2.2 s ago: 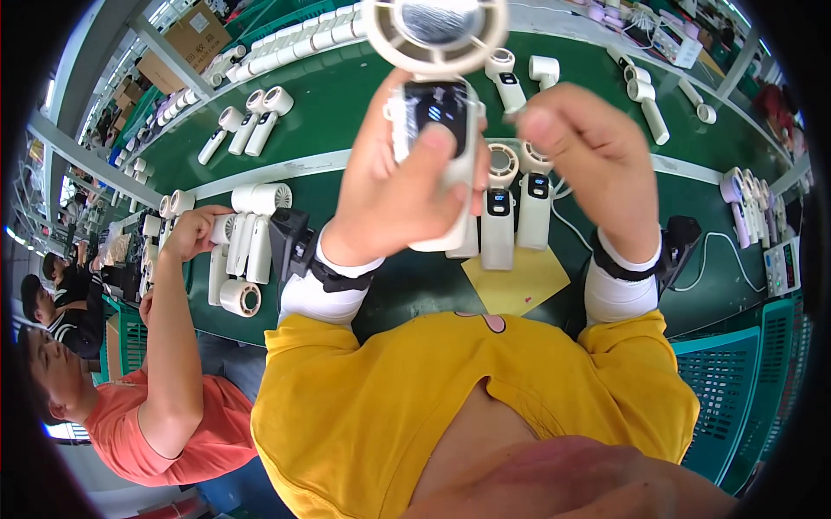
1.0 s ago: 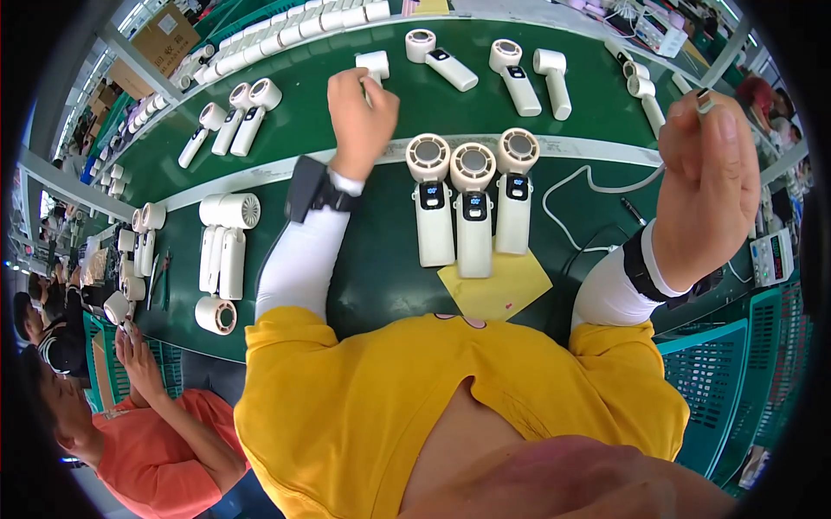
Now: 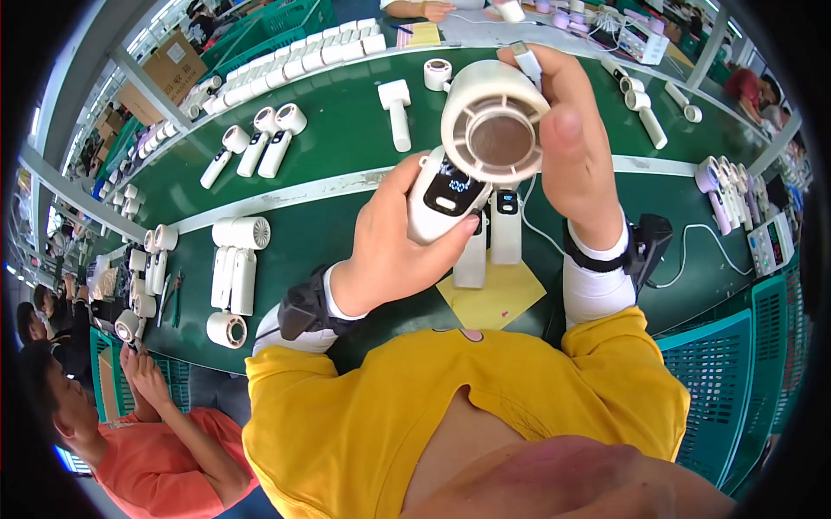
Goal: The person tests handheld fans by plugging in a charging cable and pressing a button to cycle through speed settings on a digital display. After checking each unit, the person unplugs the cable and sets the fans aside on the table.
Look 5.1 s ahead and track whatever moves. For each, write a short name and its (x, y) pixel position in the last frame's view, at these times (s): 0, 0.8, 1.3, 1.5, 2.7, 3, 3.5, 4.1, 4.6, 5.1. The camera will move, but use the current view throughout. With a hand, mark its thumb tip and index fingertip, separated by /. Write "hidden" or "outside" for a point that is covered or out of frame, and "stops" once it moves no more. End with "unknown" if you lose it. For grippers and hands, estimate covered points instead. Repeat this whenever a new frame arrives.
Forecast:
white handheld fan: (461, 169) (504, 221) (195, 392) (205, 368) (416, 104) (421, 117) (186, 403) (415, 88) (433, 97) (433, 97)
white handheld fan: (280, 140) (280, 140) (280, 140) (280, 140) (280, 140) (280, 140) (280, 140) (280, 140) (378, 86) (326, 48)
white handheld fan: (439, 75) (439, 75) (439, 75) (439, 75) (439, 75) (439, 75) (439, 75) (439, 75) (552, 85) (559, 80)
white charging cable with plug: (526, 60) (503, 79) (461, 104) (484, 96) (471, 141) (469, 145) (543, 76) (641, 51) (563, 206) (550, 199)
left hand: (470, 221)/(427, 162) (481, 256)/(491, 202) (247, 512)/(170, 414) (185, 449)/(158, 271) (440, 165)/(424, 80) (436, 169)/(442, 106) outside/(124, 431) (428, 118)/(417, 105) (386, 131)/(377, 125) (399, 95)/(395, 85)
right hand: (553, 101)/(505, 56) (512, 127)/(505, 75) (467, 124)/(465, 115) (481, 111)/(478, 107) (476, 151)/(484, 171) (478, 150)/(478, 161) (572, 76)/(551, 81) (658, 65)/(640, 65) (559, 91)/(574, 97) (560, 82)/(554, 92)

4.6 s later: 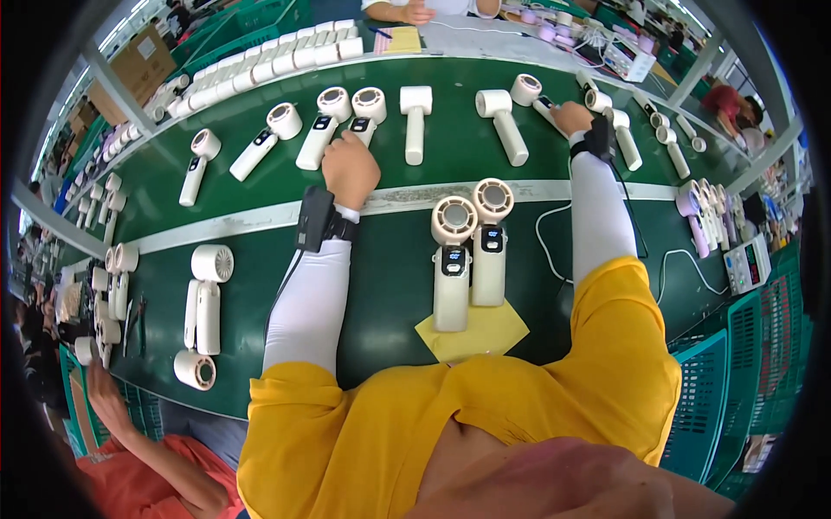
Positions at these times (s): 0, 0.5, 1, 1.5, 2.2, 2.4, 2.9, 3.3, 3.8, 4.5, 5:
white handheld fan: (362, 125) (323, 127) (313, 325) (372, 276) (383, 264) (371, 258) (386, 242) (387, 230) (387, 219) (387, 231) (391, 218)
white handheld fan: (541, 103) (554, 101) (526, 111) (519, 148) (514, 150) stops
white charging cable with plug: (543, 227) (531, 223) (575, 152) (563, 222) (558, 223) stops
left hand: (360, 147)/(350, 140) (378, 112)/(374, 100) (412, 189)/(405, 137) (427, 248)/(399, 142) (431, 250)/(399, 146) (426, 247)/(393, 145) (429, 247)/(401, 142) (427, 251)/(403, 143) (422, 250)/(403, 147) (428, 250)/(401, 144) (426, 242)/(412, 152)
right hand: (547, 108)/(562, 114) (552, 101)/(544, 110) (534, 125)/(484, 119) (511, 193)/(472, 162) (501, 198)/(467, 170) (497, 207)/(463, 177) (500, 203)/(467, 173) (499, 200)/(466, 173) (498, 210)/(460, 180) stops

